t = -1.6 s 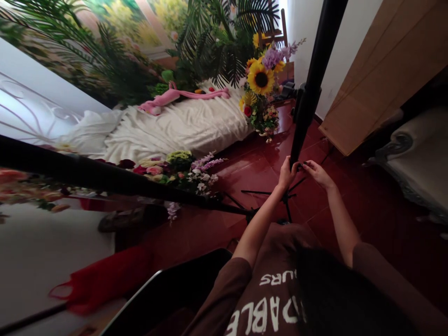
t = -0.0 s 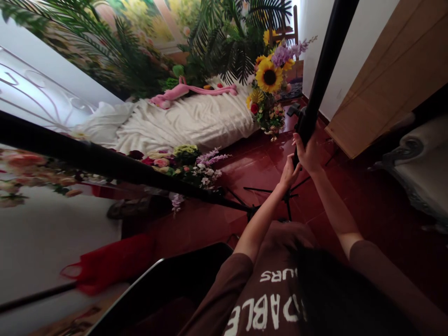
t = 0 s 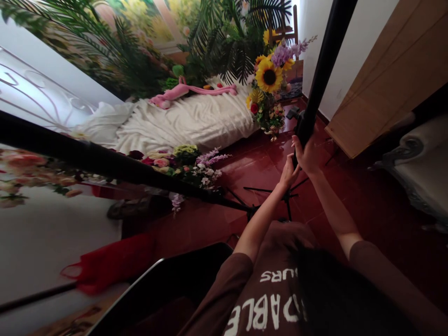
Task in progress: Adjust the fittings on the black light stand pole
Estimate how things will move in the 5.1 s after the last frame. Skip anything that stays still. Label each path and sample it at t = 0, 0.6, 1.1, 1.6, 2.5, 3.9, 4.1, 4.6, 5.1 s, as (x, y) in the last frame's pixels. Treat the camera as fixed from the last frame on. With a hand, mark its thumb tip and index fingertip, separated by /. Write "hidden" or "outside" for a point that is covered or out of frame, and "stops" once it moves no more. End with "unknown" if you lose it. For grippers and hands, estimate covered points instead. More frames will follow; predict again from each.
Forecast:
black light stand pole: (310, 112) (310, 119) (310, 117) (310, 117) (281, 169) stops
black light stand pole: (122, 168) (122, 168) (122, 168) (122, 168) (122, 168) (151, 146) (149, 146) (159, 143) (153, 146)
left hand: (300, 163)/(296, 154) (298, 161)/(296, 155) (298, 162)/(296, 158) (298, 163)/(296, 158) (211, 217)/(212, 216) (203, 191)/(206, 185) stops
right hand: (294, 137)/(297, 124) (291, 156)/(295, 142) (307, 166)/(305, 161) (308, 156)/(307, 174) (293, 164)/(281, 176) (213, 187)/(229, 189) (212, 196)/(223, 191) (169, 179)/(163, 146) (149, 184)/(136, 150)

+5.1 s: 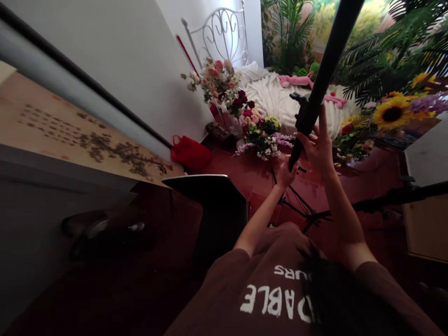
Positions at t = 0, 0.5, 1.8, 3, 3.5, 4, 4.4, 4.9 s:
black light stand pole: (392, 198) (392, 198) (392, 198) (392, 198) (392, 198) outside outside outside
black light stand pole: (309, 114) (307, 119) (307, 120) (307, 117) (298, 113) stops
left hand: (297, 162)/(295, 158) (298, 165)/(293, 157) (297, 163)/(294, 160) (293, 177)/(286, 168) (341, 196)/(342, 192) (382, 204)/(381, 202) stops
right hand: (301, 135)/(312, 111) (289, 162)/(298, 141) (303, 171)/(303, 170) (336, 188)/(333, 189) (368, 211)/(367, 212) (404, 225)/(381, 224) (402, 211)/(380, 220) (394, 210)/(396, 227)

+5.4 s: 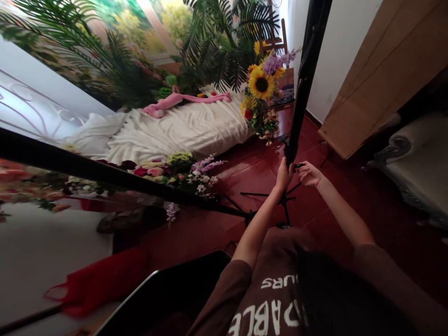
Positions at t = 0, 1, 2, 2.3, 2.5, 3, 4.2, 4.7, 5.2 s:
black light stand pole: (298, 117) (299, 112) (296, 109) (299, 113) (297, 113) (297, 113) (297, 116) (298, 121) (263, 177)
left hand: (293, 162)/(291, 161) (293, 165)/(290, 157) (293, 166)/(291, 161) (292, 166)/(290, 161) (292, 166)/(290, 161) (293, 165)/(290, 161) (293, 165)/(290, 162) (287, 173)/(285, 169) unknown
right hand: (298, 164)/(306, 168) (281, 157)/(286, 161) (281, 134)/(286, 134) (293, 163)/(294, 156) (298, 168)/(295, 162) (302, 165)/(304, 161) (299, 162)/(302, 172) (301, 166)/(294, 168) (284, 176)/(277, 173)

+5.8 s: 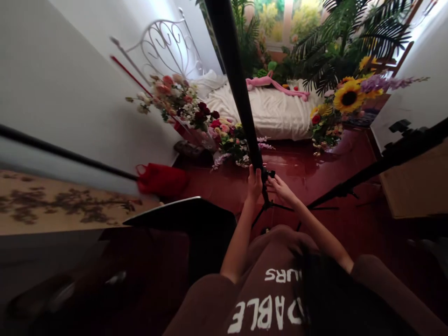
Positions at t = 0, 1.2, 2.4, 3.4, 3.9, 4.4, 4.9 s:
black light stand pole: (245, 114) (243, 124) (240, 120) (240, 119) (245, 121) (247, 122) (248, 121)
right hand: (266, 179)/(266, 177) (265, 174)/(275, 177) (237, 162)/(249, 164) (257, 166)/(262, 157) (268, 183)/(269, 174) (268, 180)/(272, 171) (270, 170)/(270, 177)

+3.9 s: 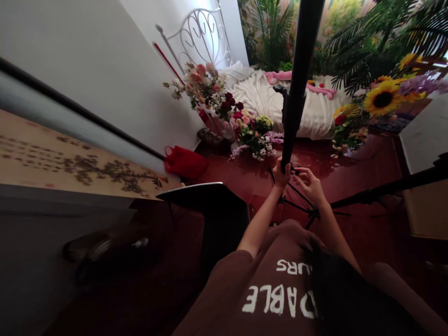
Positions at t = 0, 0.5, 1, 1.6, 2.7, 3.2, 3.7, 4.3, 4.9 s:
black light stand pole: (395, 186) (395, 186) (395, 186) (395, 186) outside outside outside outside (447, 158)
left hand: (288, 164)/(286, 159) (288, 163)/(285, 159) (289, 163)/(287, 159) (289, 164)/(287, 158) (364, 196)/(365, 188) (378, 196)/(378, 189) (377, 196)/(377, 191) stops
right hand: (295, 178)/(296, 170) (295, 175)/(298, 167) (297, 166)/(294, 172) (303, 164)/(298, 180) (376, 205)/(377, 206) (383, 211)/(369, 215) (392, 200)/(379, 206) (383, 205)/(388, 205) (439, 186)/outside

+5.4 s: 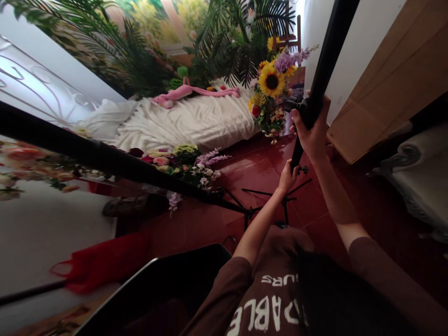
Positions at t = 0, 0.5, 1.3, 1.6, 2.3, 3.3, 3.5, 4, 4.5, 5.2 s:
black light stand pole: (309, 112) (309, 115) (308, 119) (308, 120) (308, 119) (301, 132) stops
black light stand pole: (126, 165) (126, 165) (126, 165) (126, 165) (126, 165) (126, 165) (126, 165) (123, 155) (126, 160) (127, 162)

